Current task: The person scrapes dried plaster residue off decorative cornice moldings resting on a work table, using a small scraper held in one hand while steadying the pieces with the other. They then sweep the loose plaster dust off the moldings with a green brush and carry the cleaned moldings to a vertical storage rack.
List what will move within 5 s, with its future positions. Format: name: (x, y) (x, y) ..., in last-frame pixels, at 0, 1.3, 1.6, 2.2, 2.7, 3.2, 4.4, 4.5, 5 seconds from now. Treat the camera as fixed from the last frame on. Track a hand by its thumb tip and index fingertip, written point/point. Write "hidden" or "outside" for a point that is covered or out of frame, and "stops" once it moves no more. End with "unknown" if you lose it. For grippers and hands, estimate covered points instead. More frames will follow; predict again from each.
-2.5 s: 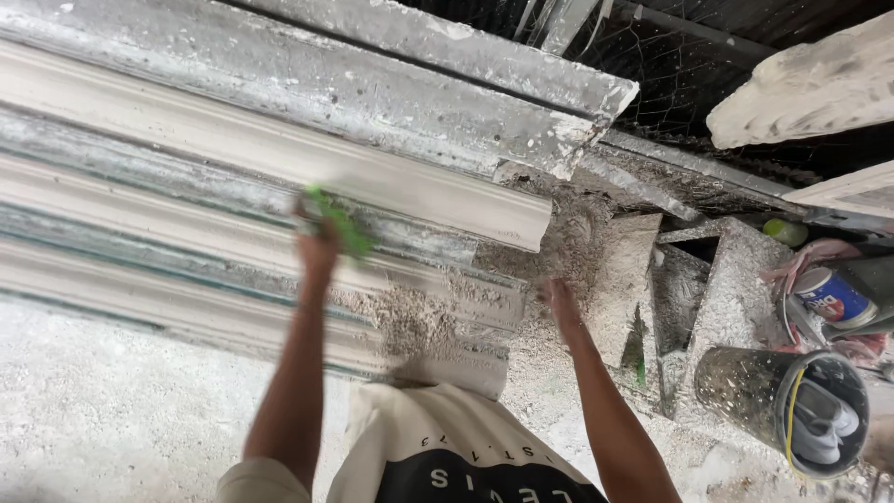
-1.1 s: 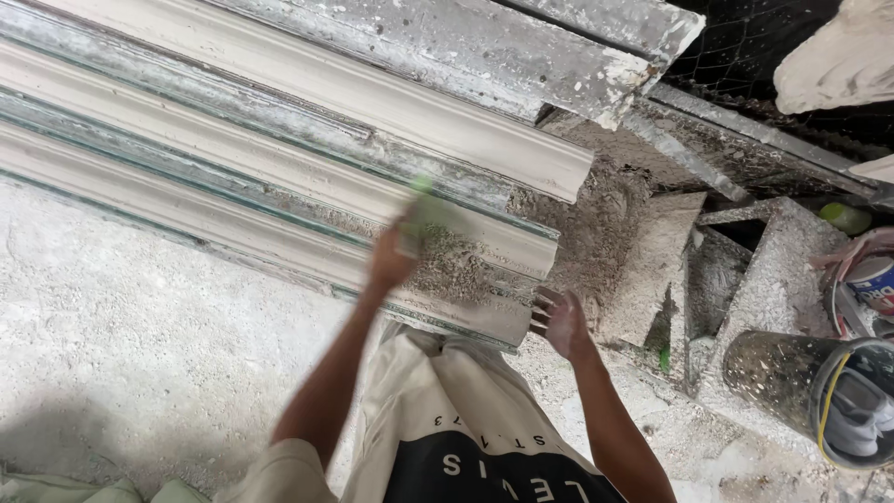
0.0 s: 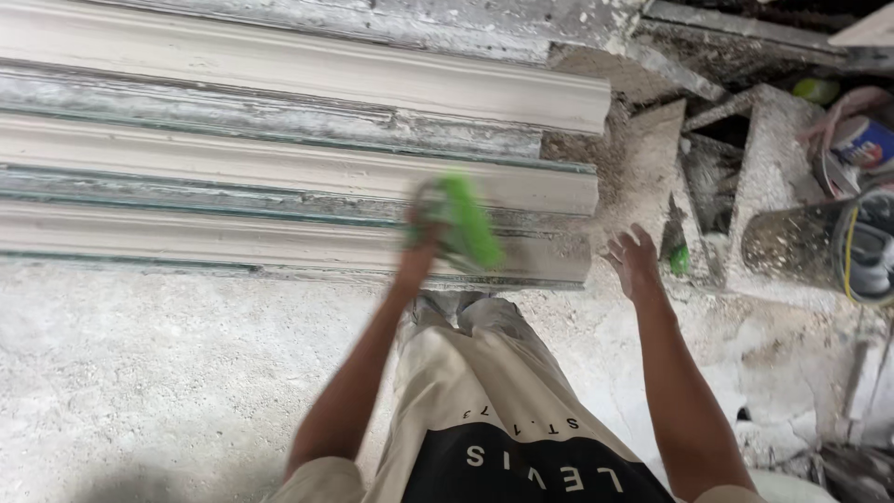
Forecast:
green hand brush: (461, 224) (577, 291) (411, 259) (474, 244) (469, 256) (535, 259) (485, 103) (485, 114) (587, 243)
left hand: (442, 227)/(423, 188) (562, 297)/(553, 258) (429, 258)/(383, 242) (498, 233)/(466, 211) (473, 267)/(437, 234) (522, 265)/(513, 223) (497, 100)/(465, 61) (515, 94)/(492, 67) (585, 238)/(574, 213)
right hand: (617, 219)/(612, 222) (590, 255)/(552, 254) (621, 247)/(601, 241) (625, 236)/(607, 244) (610, 243)/(593, 249) (620, 226)/(593, 230) (652, 177)/(632, 179) (667, 171)/(640, 177) (641, 207)/(631, 217)

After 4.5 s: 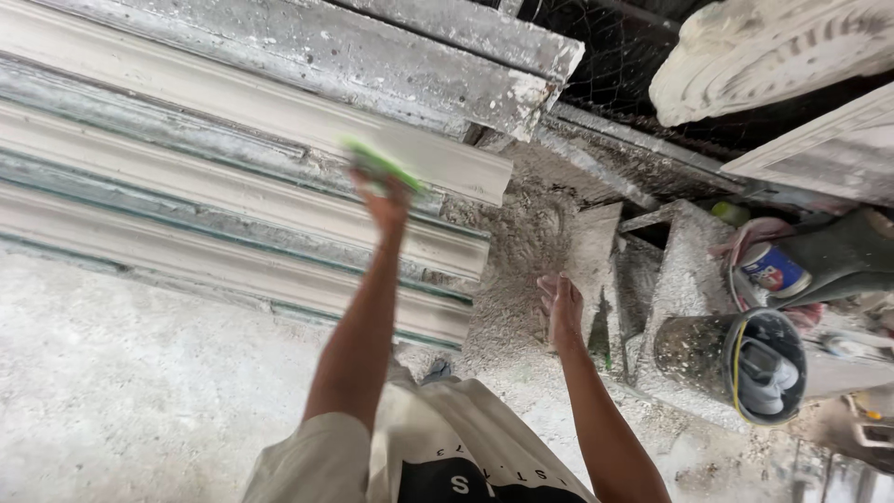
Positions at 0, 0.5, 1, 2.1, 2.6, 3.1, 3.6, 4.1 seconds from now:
green hand brush: (381, 169) (476, 309) (360, 363) outside outside outside outside outside
left hand: (409, 156)/(393, 130) (470, 303)/(471, 279) (347, 381)/(342, 358) outside outside outside outside outside
right hand: (561, 256)/(544, 258) (542, 286)/(535, 296) (420, 303)/(382, 315) outside outside outside outside outside

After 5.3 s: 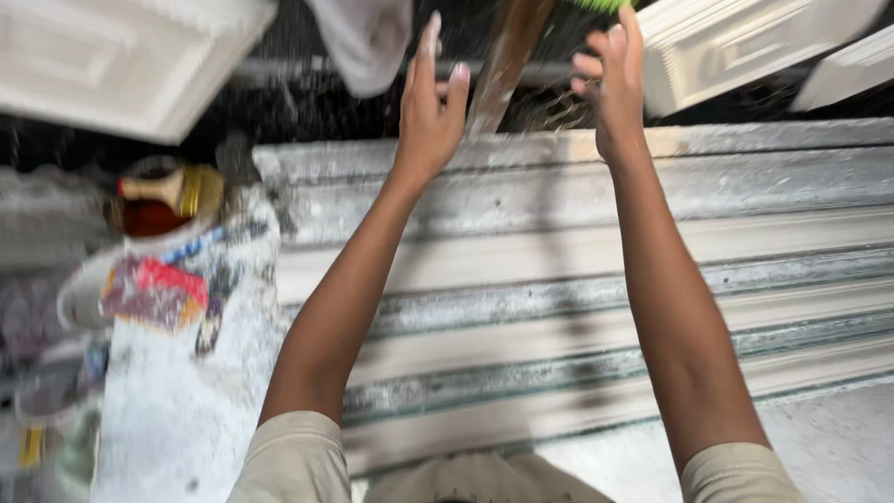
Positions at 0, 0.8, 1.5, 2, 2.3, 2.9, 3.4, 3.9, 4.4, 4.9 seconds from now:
long green-edged cornice mold: (587, 327) (587, 327) (587, 327) (587, 327) (544, 341) (547, 339) (553, 341) (569, 343) (586, 345) (584, 329)
left hand: (457, 80)/(428, 34) (281, 281)/(274, 292) (271, 319)/(259, 317) (305, 374)/(303, 366) (305, 370)/(301, 365) (320, 378)/(304, 382) (321, 371)/(304, 385) (308, 368)/(305, 390) (311, 363)/(284, 367) (534, 362)/(549, 327)
right hand: (613, 38)/(619, 9) (544, 290)/(542, 290) (547, 330)/(546, 322) (534, 351)/(560, 341) (545, 342)/(561, 342) (557, 351)/(573, 342) (557, 356)/(566, 344) (567, 359)/(583, 356) (576, 337)/(572, 359) (583, 320)/(576, 335)

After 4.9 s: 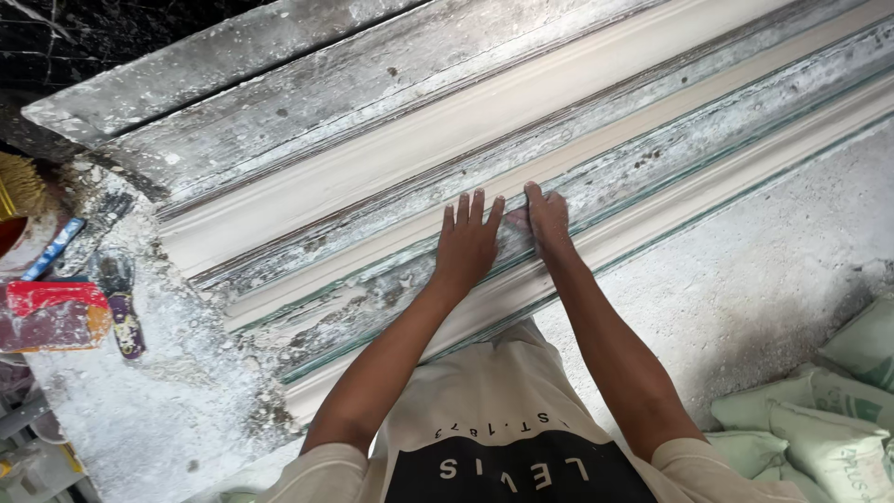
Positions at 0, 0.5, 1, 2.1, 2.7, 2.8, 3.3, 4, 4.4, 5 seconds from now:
long green-edged cornice mold: (538, 182) (581, 143) (595, 133) (568, 160) (509, 170) stops
long green-edged cornice mold: (573, 258) (573, 258) (573, 258) (573, 258) (573, 258) (573, 258) (551, 239) (569, 241) (571, 229) (555, 227)
left hand: (486, 237)/(491, 195) (455, 210)/(467, 186) (447, 215)/(453, 196) (440, 207)/(426, 191) (499, 258)/(481, 241) (497, 272)/(480, 255) (290, 399)/(268, 411) (273, 386)/(279, 399) (277, 358)/(239, 374) (521, 270)/(530, 244)
right hand: (527, 175)/(525, 193) (704, 107)/(718, 75) (763, 64)/(757, 55) (699, 84)/(687, 57) (622, 208)/(617, 189) (607, 229)/(601, 207) (572, 245)/(583, 218) (580, 263)/(577, 267) (567, 243)/(578, 250) (572, 235)/(573, 244)

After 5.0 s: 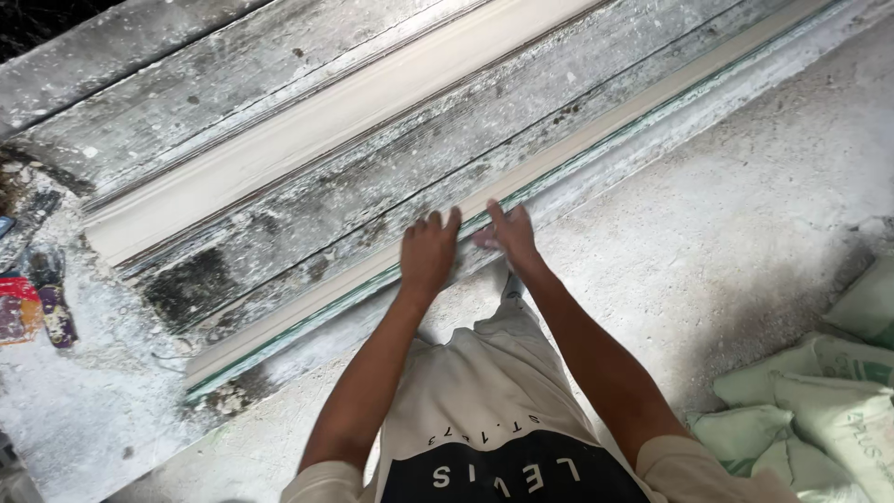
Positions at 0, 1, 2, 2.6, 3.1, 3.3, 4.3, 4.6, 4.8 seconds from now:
long green-edged cornice mold: (496, 200) (570, 142) (537, 156) (490, 174) (434, 201) stops
wide gray cornice mold: (342, 115) (342, 115) (342, 115) (342, 115) (342, 115) (428, 97) (434, 109) (448, 107) (445, 100)
left hand: (446, 237)/(452, 209) (410, 240)/(417, 225) (395, 226)/(383, 208) (406, 224)/(389, 207) (212, 197)/(185, 193) (91, 207)/(25, 233) (59, 222)/(13, 240) (90, 210)/(41, 237) (88, 200)/(41, 229)
right hand: (489, 195)/(499, 207) (764, 27)/(753, 30) (676, 58)/(664, 45) (508, 136)/(501, 133) (434, 91)/(434, 101) (429, 64)/(431, 70) (471, 44)/(464, 65) (464, 44)/(472, 71) (455, 42)/(465, 65)

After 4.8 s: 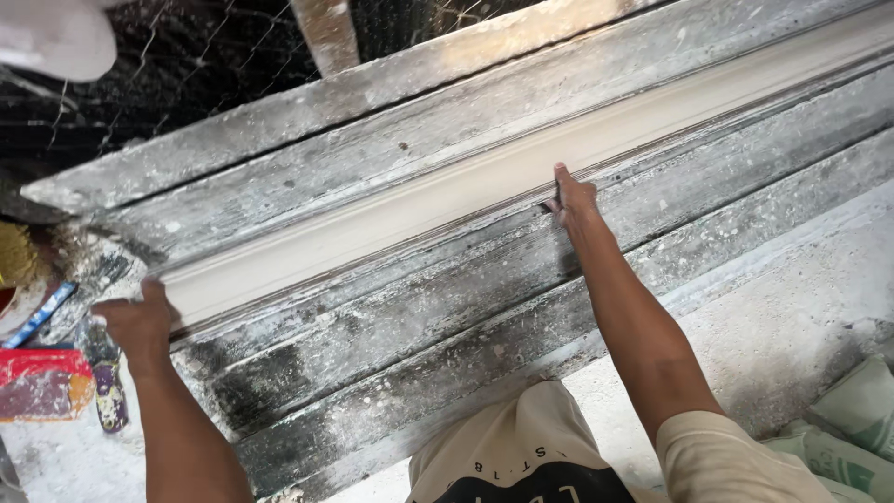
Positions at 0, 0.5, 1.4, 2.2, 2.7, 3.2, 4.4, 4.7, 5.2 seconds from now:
long green-edged cornice mold: (510, 270) (510, 270) (510, 270) (510, 270) (510, 270) (510, 270) (519, 252) (533, 249) (554, 254)
wide gray cornice mold: (510, 175) (519, 169) (551, 133) (553, 166) (537, 164) (516, 162) (495, 131) stops
left hand: (152, 267)/(96, 292) (212, 254)/(144, 261) (449, 180)/(455, 168) (448, 203)/(435, 202) (442, 172)/(428, 143) (448, 163)/(431, 126) (428, 274)/(397, 259) (428, 271)/(396, 259) (453, 284)/(432, 270)
right hand: (555, 151)/(556, 170) (560, 143)/(567, 149) (750, 79)/(768, 46) (775, 73)/(778, 61) (721, 68)/(705, 36) (706, 59)/(707, 30) (543, 200)/(554, 198) (548, 198)/(556, 195) (571, 223)/(582, 211)

